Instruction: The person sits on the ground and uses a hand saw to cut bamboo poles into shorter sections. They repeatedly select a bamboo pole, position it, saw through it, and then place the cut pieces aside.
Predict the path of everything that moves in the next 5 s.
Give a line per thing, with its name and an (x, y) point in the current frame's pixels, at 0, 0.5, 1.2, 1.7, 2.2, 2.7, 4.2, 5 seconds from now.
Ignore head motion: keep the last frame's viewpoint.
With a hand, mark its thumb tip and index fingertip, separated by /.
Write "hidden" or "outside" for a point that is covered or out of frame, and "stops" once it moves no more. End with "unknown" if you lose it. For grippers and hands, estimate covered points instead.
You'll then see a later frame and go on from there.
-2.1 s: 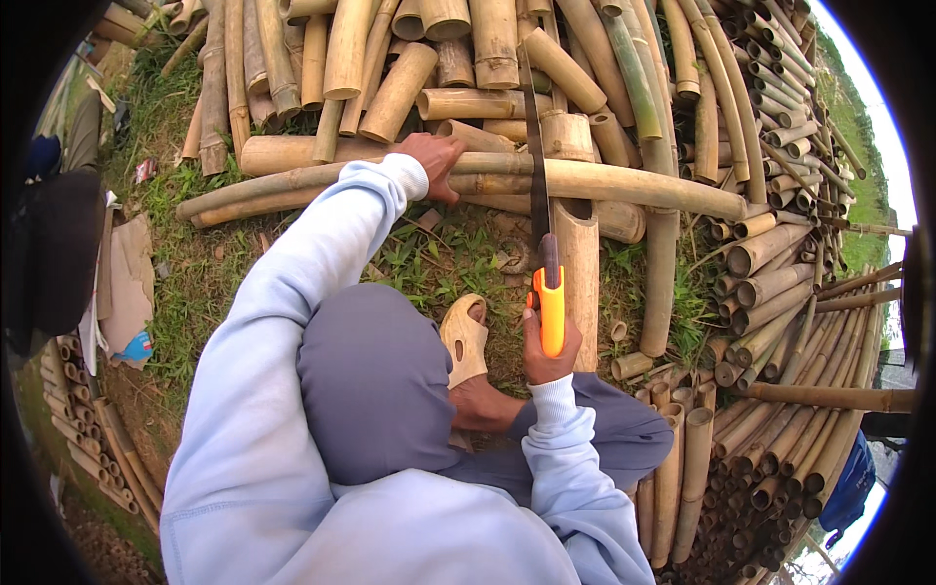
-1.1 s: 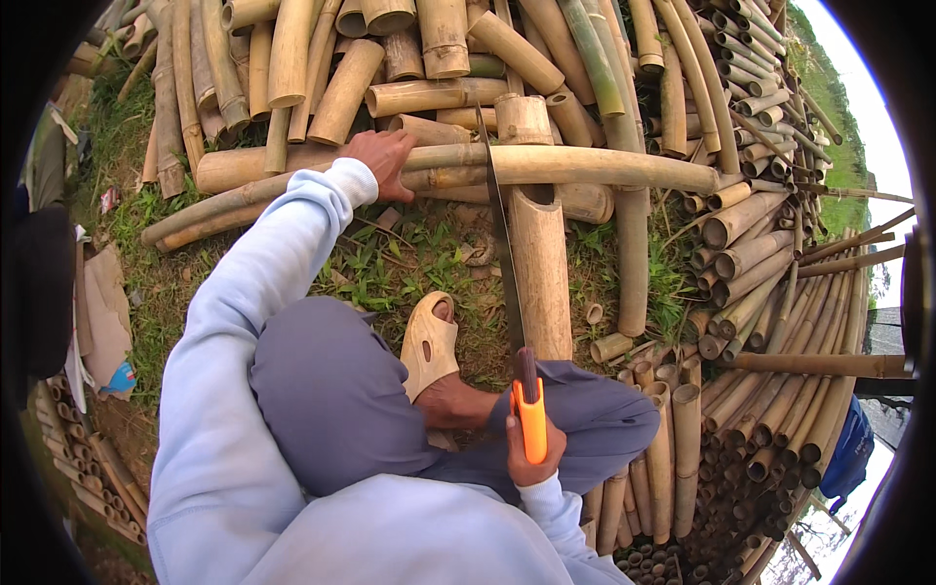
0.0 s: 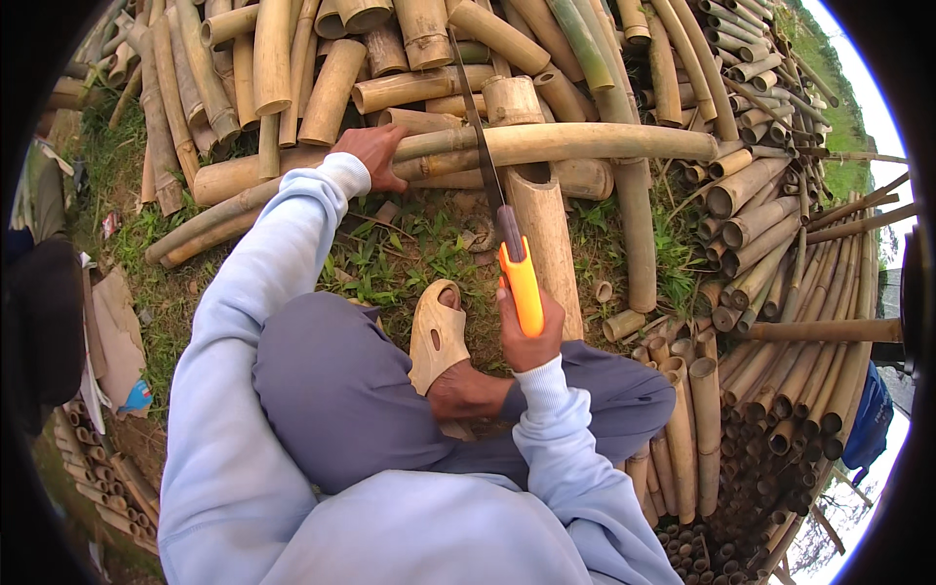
hand saw with orange handle: (496, 197) (494, 195) (493, 202) (496, 191) (491, 198) (504, 196) (505, 184) (525, 307)
green-tan bamboo pole: (439, 162) (437, 162) (403, 167) (404, 160) (419, 159) (432, 157) stops
thin bamboo measuring stick: (275, 189) (274, 191) (258, 203) (276, 274) (331, 256) stops
left hand: (400, 180)/(397, 134) (395, 182)/(395, 137) (401, 172)/(373, 133) (379, 242)/(362, 215) (368, 193)/(364, 146) (384, 191)/(376, 145) (377, 185)/(376, 147) (373, 191)/(367, 153)
right hand: (500, 290)/(506, 292) (494, 294)/(500, 300) (500, 295)/(501, 293) (501, 285)/(505, 281) (501, 299)/(507, 287) (509, 294)/(514, 287) (516, 279)/(522, 281) (539, 403)/(543, 385)

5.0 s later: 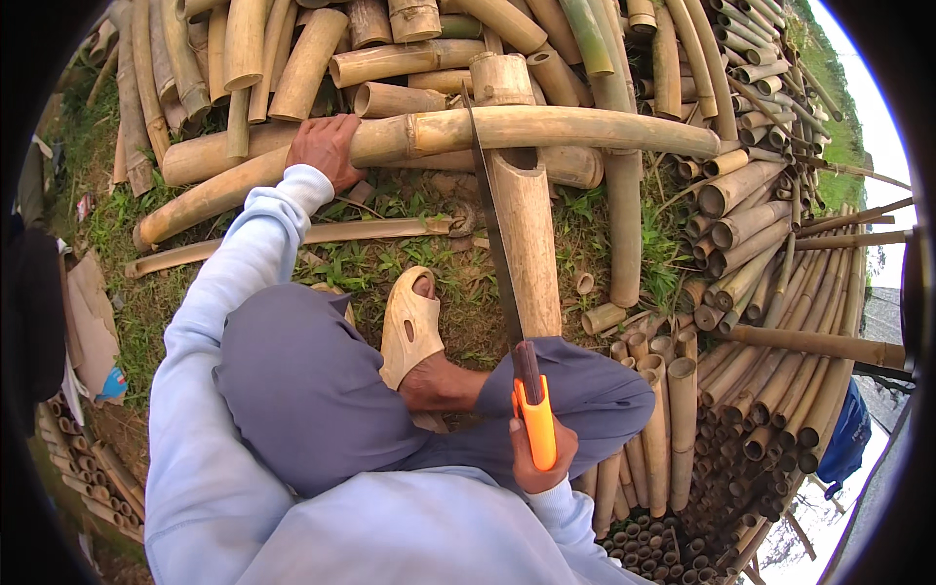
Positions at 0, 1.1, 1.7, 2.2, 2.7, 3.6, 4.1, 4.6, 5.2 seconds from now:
hand saw with orange handle: (510, 304) (501, 167) (488, 216) (496, 234) (494, 243) (577, 247) (553, 270) (523, 253) (510, 284)
left hand: (358, 165)/(355, 125) (365, 164)/(371, 105) (355, 156)/(352, 104) (354, 166)/(352, 117) (355, 167)/(352, 118) (359, 163)/(360, 114) (363, 160)/(364, 113) (360, 166)/(359, 125) (360, 164)/(363, 122)
right hand: (517, 407)/(523, 388) (498, 269)/(503, 276) (487, 322)/(495, 314) (499, 344)/(503, 331) (499, 359)/(505, 338) (542, 404)/(557, 378) (548, 422)/(558, 400) (529, 379)/(540, 353) (510, 412)/(517, 400)

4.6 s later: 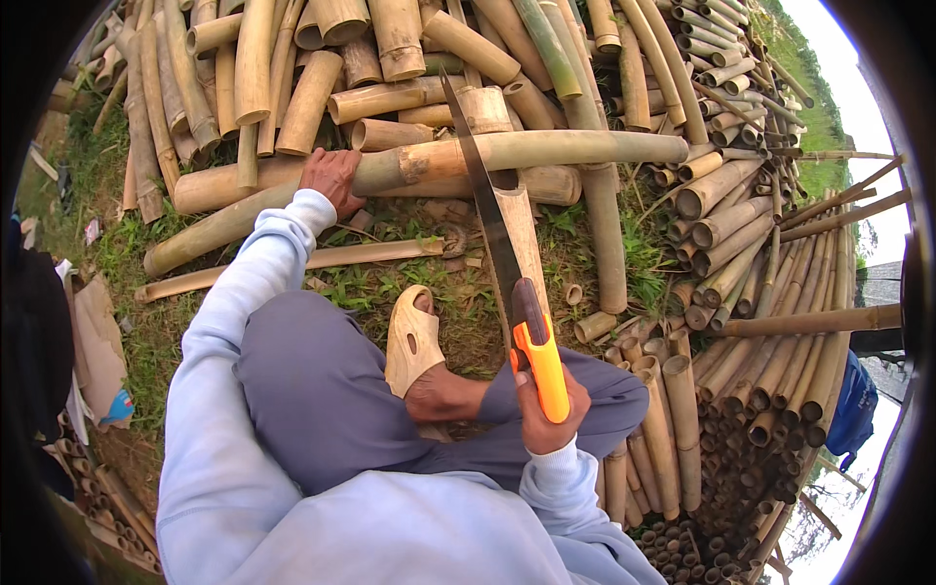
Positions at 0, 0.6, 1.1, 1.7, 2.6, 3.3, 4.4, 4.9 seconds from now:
hand saw with orange handle: (506, 260) (498, 289) (485, 209) (492, 274) (474, 192) (495, 281) (476, 194) (481, 208)
right hand: (523, 372)/(530, 348) (508, 406)/(514, 394) (495, 320)/(498, 307) (501, 382)/(507, 360) (478, 290)/(485, 295) (506, 391)/(511, 369) (484, 290)/(491, 278) (488, 307)/(496, 307)

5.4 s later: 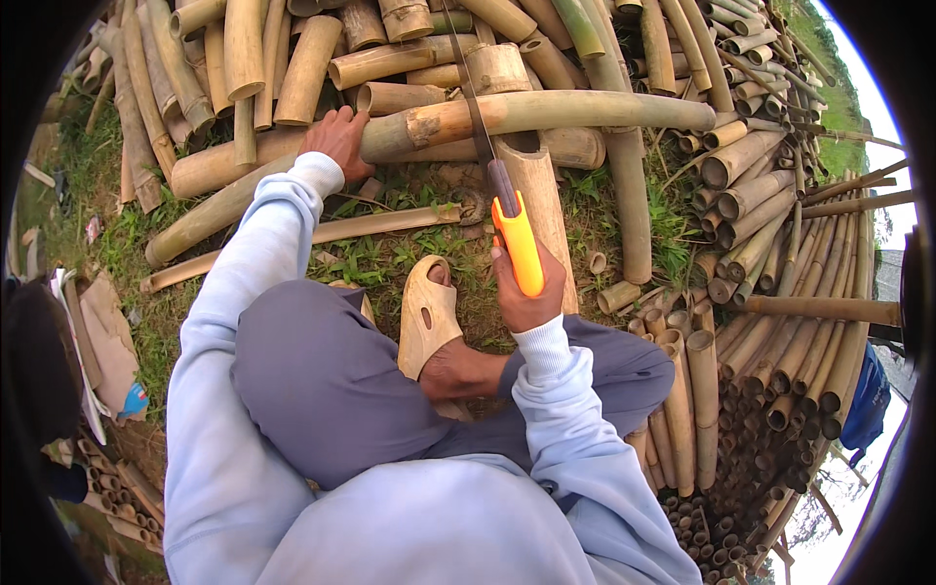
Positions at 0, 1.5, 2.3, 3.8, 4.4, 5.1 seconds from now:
hand saw with orange handle: (488, 149) (488, 221) (481, 169) (725, 274) (739, 304) (723, 265)
green-tan bamboo pole: (418, 127) (410, 127) (359, 138) (336, 229) stops
short tan bamboo offcut: hidden hidden (598, 125) (594, 299) (573, 155) hidden
left hand: (362, 164)/(361, 120) (354, 168)/(352, 123) (360, 163)/(353, 121) (569, 340)/(554, 283) (542, 232)/(500, 183) (372, 238)/(361, 174)
right hand: (493, 251)/(504, 254) (497, 333)/(506, 328) (486, 271)/(494, 269) (682, 297)/(685, 301) (695, 315)/(709, 315) (668, 294)/(678, 290)

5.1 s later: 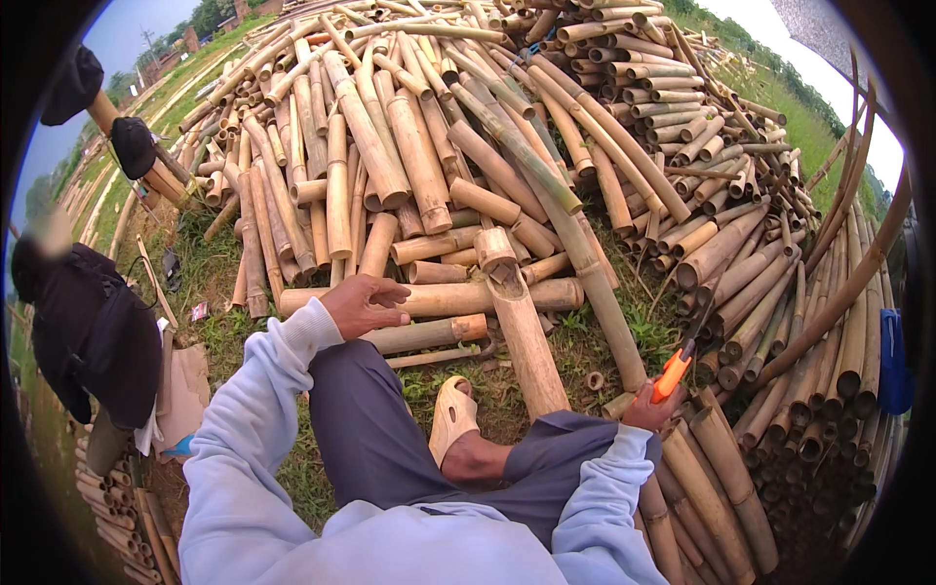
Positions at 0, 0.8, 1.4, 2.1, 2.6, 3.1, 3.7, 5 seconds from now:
hand saw with orange handle: (690, 339) (610, 344) (624, 336) stops
green-tan bamboo pole: (392, 339) (367, 349) (364, 351) (450, 281) (701, 461) (700, 549) (689, 528) (713, 506)
long yellow-green bamboo pole: hidden hidden hidden hidden hidden hidden (780, 331) (754, 315)
left hand: (401, 320)/(401, 298) (359, 368)/(355, 343) (356, 370)/(358, 341) (366, 317)/(378, 275) (662, 449)/(740, 410) (479, 332)/(526, 280) (438, 302)/(458, 274) (300, 353)/(296, 368)
right hand: (646, 381)/(656, 375) (571, 371)/(585, 364) (573, 376)/(591, 351) (442, 371)/(459, 354) (638, 419)/(642, 388) (717, 542)/(710, 547) (687, 527)/(674, 543) (723, 336)/(736, 362)

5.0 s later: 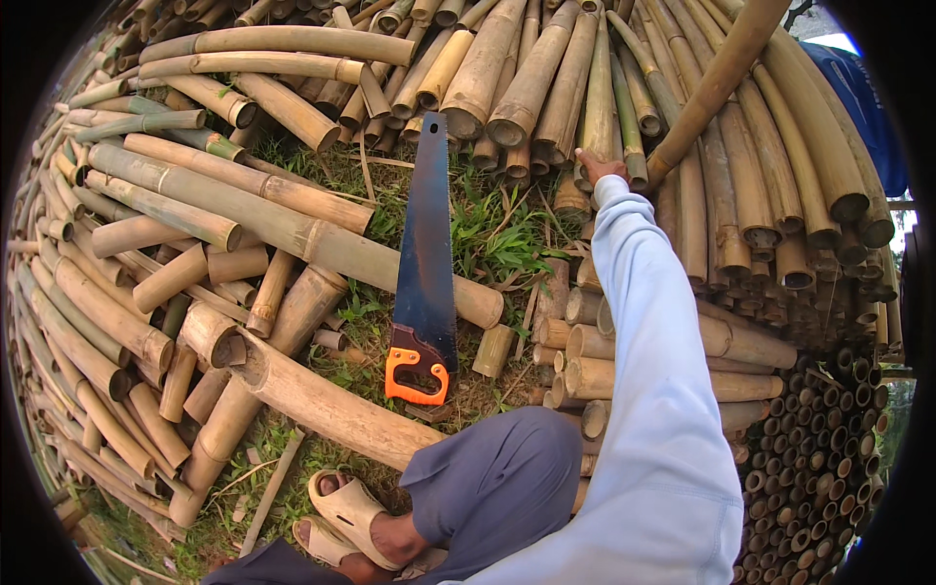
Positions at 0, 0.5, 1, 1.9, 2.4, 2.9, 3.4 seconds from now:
thin bamboo measuring stick: (272, 490) (272, 490) (272, 490) (272, 490) (272, 490) (272, 490) (249, 535)
long yellow-green bamboo pole: (600, 102) (612, 95) (557, 202) (412, 275) (289, 389) (252, 432) (215, 448)
left hand: (223, 546)/(235, 555) (239, 556)/(245, 566) (154, 473)/(150, 468) (243, 471)/(207, 426) (207, 534)/(176, 495) (223, 571)/(198, 549) (233, 550)/(223, 549)
right hand: (572, 150)/(610, 167) (598, 156)/(619, 176) (475, 309)/(448, 309) (533, 193)/(531, 199) (483, 189)/(481, 190) (256, 374)/(273, 352) (260, 389)/(265, 373)

